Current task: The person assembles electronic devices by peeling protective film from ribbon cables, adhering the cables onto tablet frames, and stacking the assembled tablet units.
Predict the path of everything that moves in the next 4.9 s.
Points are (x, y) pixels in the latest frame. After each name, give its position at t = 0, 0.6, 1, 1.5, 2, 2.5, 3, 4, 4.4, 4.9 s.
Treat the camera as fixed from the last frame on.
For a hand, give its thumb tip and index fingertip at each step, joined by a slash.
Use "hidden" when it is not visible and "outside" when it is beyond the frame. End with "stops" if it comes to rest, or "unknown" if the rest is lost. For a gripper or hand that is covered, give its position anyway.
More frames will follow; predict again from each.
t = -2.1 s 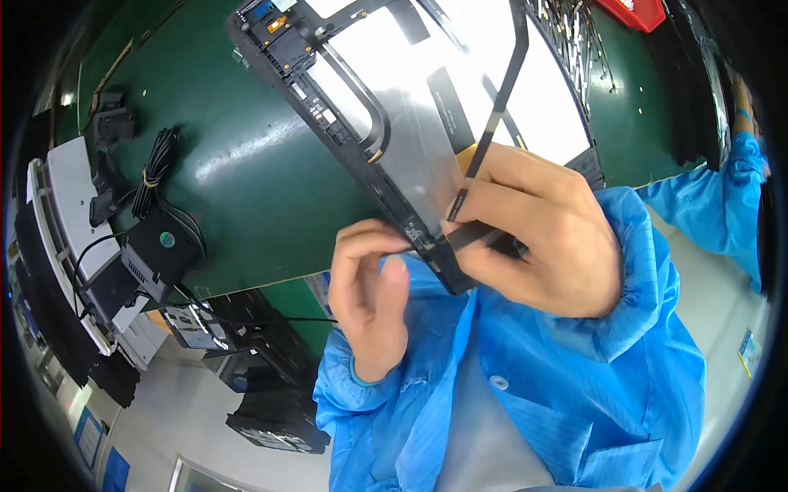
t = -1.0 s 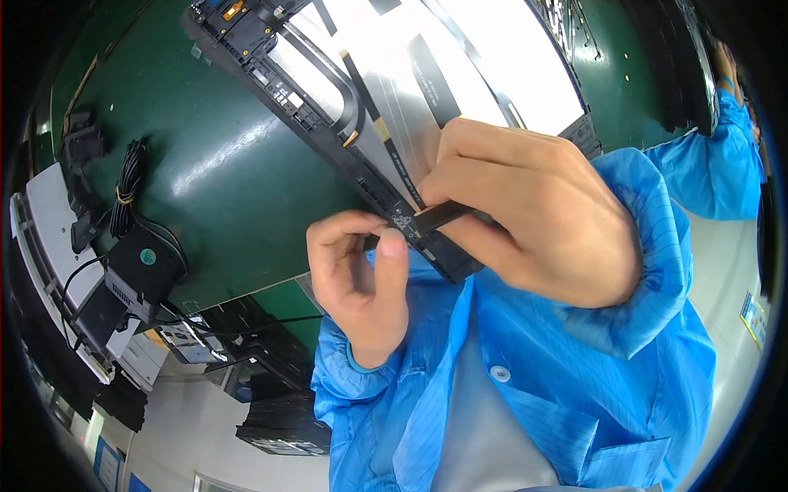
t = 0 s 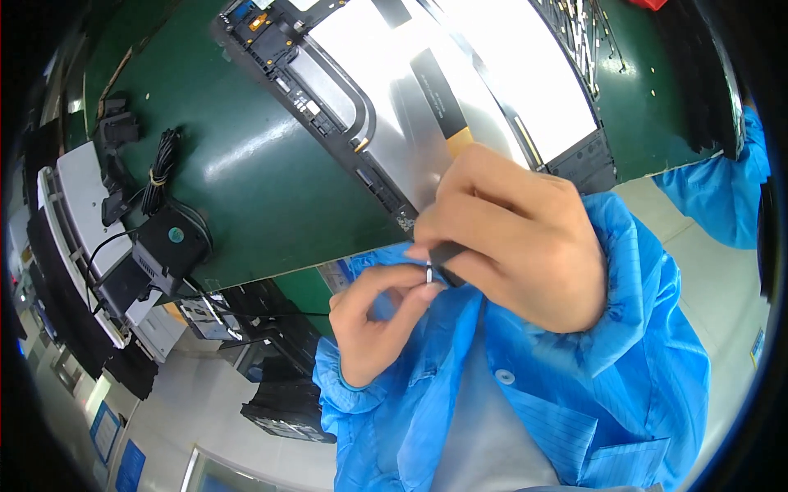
black and silver tablet frame: (428, 81) (428, 81) (428, 81) (428, 81) (428, 81) (428, 81) (428, 81) (428, 81) (428, 81) outside
thin black ribbon cable: (428, 273) (454, 339) (327, 288) (347, 201) (360, 193) (419, 138) (417, 134) (393, 87) (385, 112) outside
flat black plastic pry tool: (448, 251) hidden hidden hidden hidden hidden hidden hidden hidden (660, 137)
left hand: (434, 292)/(422, 276) (428, 265)/(404, 247) (370, 230)/(337, 234) (398, 179)/(370, 163) (408, 173)/(383, 154) (406, 128)/(402, 122) (405, 132)/(396, 121) (415, 114)/(367, 60) (379, 181)/(255, 122) (218, 307)/(207, 209)
right hand: (441, 253)/(441, 231) (578, 264)/(555, 251) unknown

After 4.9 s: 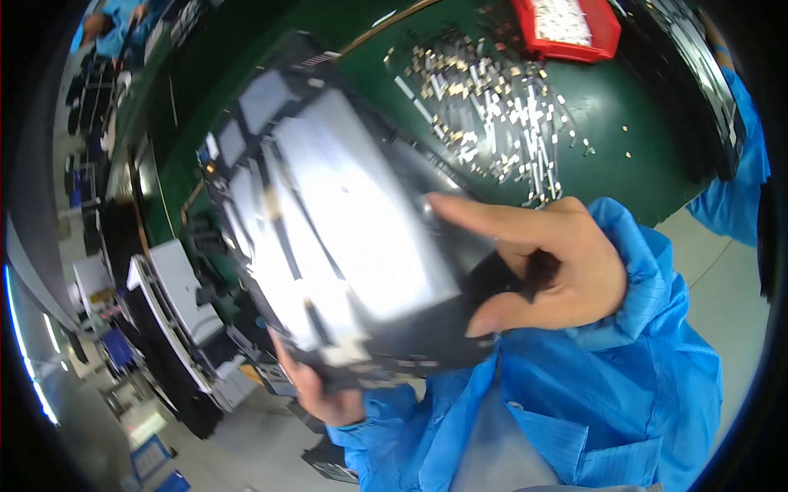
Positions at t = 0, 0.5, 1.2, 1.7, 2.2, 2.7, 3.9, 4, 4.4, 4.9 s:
black and silver tablet frame: (326, 228) (237, 34) (247, 33) stops
thin black ribbon cable: hidden hidden (533, 158) (537, 225) (489, 301) hidden (390, 252) (379, 248) (386, 273) (415, 344)
flat black plastic pry tool: (539, 271) (619, 218) (550, 155) (532, 228) (485, 346) (461, 348) (422, 312) (422, 312) (419, 315) (436, 327)
white protective film strip: hidden hidden hidden (542, 212) (492, 298) hidden hidden hidden hidden (418, 336)
left hand: (292, 371)/(284, 317) (206, 81)/(215, 78) (264, 335)/(269, 305) (432, 365)/(411, 322) (411, 376)/(417, 361) (421, 369)/(440, 366) (404, 320)/(393, 311) (410, 318)/(393, 310) (411, 316)/(392, 308) (426, 351)/(426, 340)
right hand: (473, 332)/(447, 194) (579, 214)/(571, 187) (542, 159)/(539, 149) (501, 277)/(500, 274) (439, 354)/(449, 342) (433, 358)/(423, 343) (434, 312)/(424, 303) (435, 311)/(423, 301) (433, 313)/(418, 302) (428, 332)/(421, 318)

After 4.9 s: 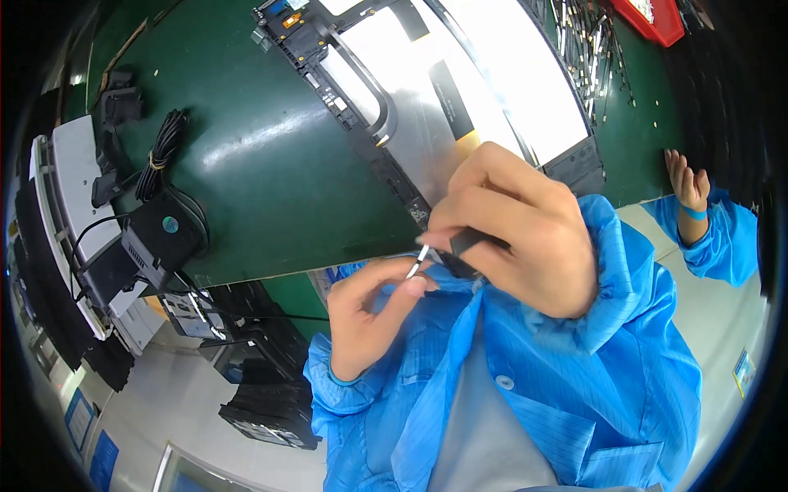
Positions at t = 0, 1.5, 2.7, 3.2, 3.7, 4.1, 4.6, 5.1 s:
black and silver tablet frame: (446, 84) (446, 84) (446, 84) (446, 84) (446, 84) (446, 84) (446, 84) (423, 98)
thin black ribbon cable: (416, 267) (383, 293) (384, 166) (428, 134) (418, 107) (414, 102) (415, 108) (398, 118)
flat black plastic pry tool: (470, 239) hidden hidden hidden hidden hidden hidden (611, 152)
left hand: (421, 282)/(420, 265) (408, 231)/(404, 231) (411, 156)/(402, 140) (415, 119)/(410, 110) (422, 115)/(399, 86) (438, 186)/(411, 95) (409, 124)/(390, 31) (454, 263)/(385, 199)
right hand: (451, 247)/(453, 221) outside (494, 235)/(468, 200) (496, 236)/(471, 203) (491, 240)/(469, 208) (490, 245)/(471, 208) (476, 309)/(455, 214) (559, 157)/(566, 83)

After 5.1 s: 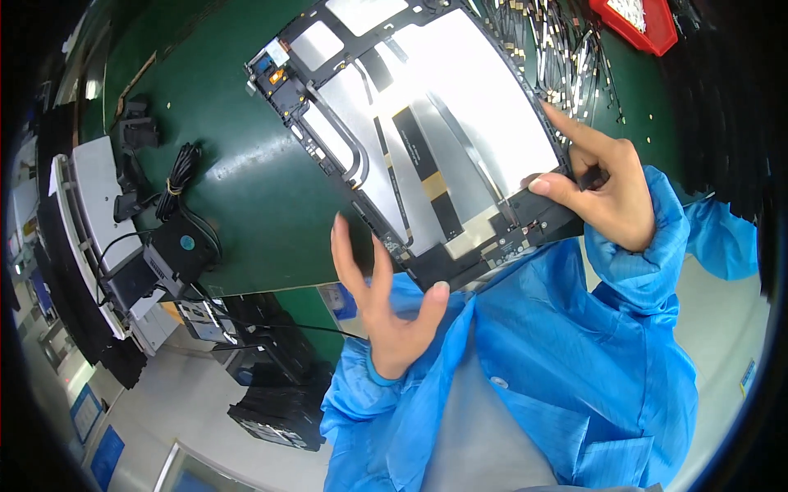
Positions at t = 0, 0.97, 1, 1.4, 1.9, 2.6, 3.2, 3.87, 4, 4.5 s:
black and silver tablet frame: (412, 129) outside outside outside hidden hidden hidden hidden hidden hidden
thin black ribbon cable: hidden hidden hidden (575, 104) (544, 125) (378, 180) (425, 104) (373, 128) (360, 129) (361, 128)
flat black plastic pry tool: (591, 177) (610, 138) (603, 131) (591, 105) (581, 243) (459, 274) (436, 206) (420, 215) stops
left hand: (441, 283)/(377, 227) outside outside (389, 220)/(393, 179) (522, 264)/(527, 271) (439, 304)/(429, 283) (380, 290)/(414, 260) (404, 246)/(384, 230) (400, 244)/(379, 228) (400, 225)/(376, 206)
right hand: (537, 185)/(548, 109) (583, 121)/(589, 105) (581, 111)/(590, 105) (576, 103)/(580, 97) (532, 243)/(531, 236) (446, 284)/(433, 270) (436, 212)/(435, 198) (435, 221)/(426, 202) stops

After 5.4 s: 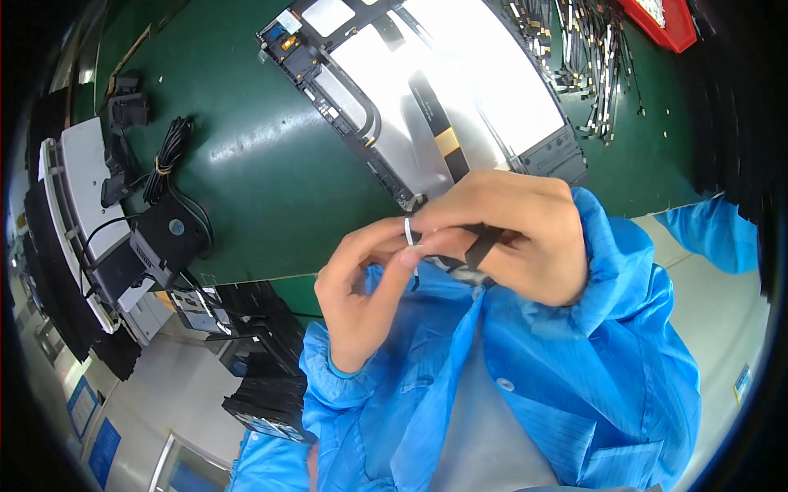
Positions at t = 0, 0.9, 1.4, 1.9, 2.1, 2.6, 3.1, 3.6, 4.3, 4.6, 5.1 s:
thin black ribbon cable: (410, 240) (400, 190) (394, 162) (386, 166) (383, 157) (415, 134) (414, 135) (412, 134) (412, 134) (412, 134) (401, 96)
left hand: (415, 253)/(399, 217) (378, 167)/(369, 165) (396, 166)/(385, 154) (399, 163)/(389, 154) (401, 160)/(395, 148) (401, 116)/(398, 111) (399, 115)/(395, 114) (398, 119)/(394, 118) (400, 114)/(390, 109) (401, 115)/(394, 108) (405, 103)/(365, 29)
right hand: (446, 239)/(426, 217) (638, 68)/(626, 32) (483, 215)/(458, 185) (480, 215)/(453, 187) (482, 213)/(455, 184) (487, 220)/(457, 187) (488, 222)/(460, 192) (477, 219)/(460, 194) (475, 218)/(458, 193) (476, 216)/(458, 193) (479, 212)/(459, 188)

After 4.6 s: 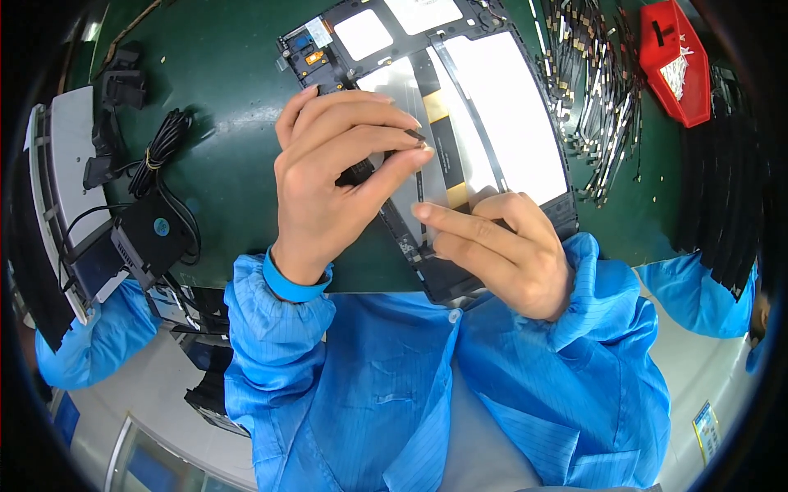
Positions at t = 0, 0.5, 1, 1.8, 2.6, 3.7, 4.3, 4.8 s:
thin black ribbon cable: (419, 175) (417, 137) (413, 146) (406, 149) (397, 150) hidden hidden hidden
flat black plastic pry tool: hidden hidden hidden hidden (590, 219) (673, 298) hidden hidden
stack of black tablet frames: (717, 197) (717, 197) (717, 197) (717, 197) (717, 197) (717, 197) (726, 173) (723, 174)
left hand: (411, 154)/(406, 147) (420, 146)/(398, 61) (404, 146)/(404, 90) (410, 175)/(380, 87) (415, 268)/(344, 203) unknown
right hand: (466, 260)/(453, 238) (469, 258)/(456, 234) (465, 284)/(469, 217) (420, 302)/(423, 226) (553, 216)/(560, 162) (687, 312)/(688, 284) (728, 245)/(726, 227) (737, 253)/(732, 226)

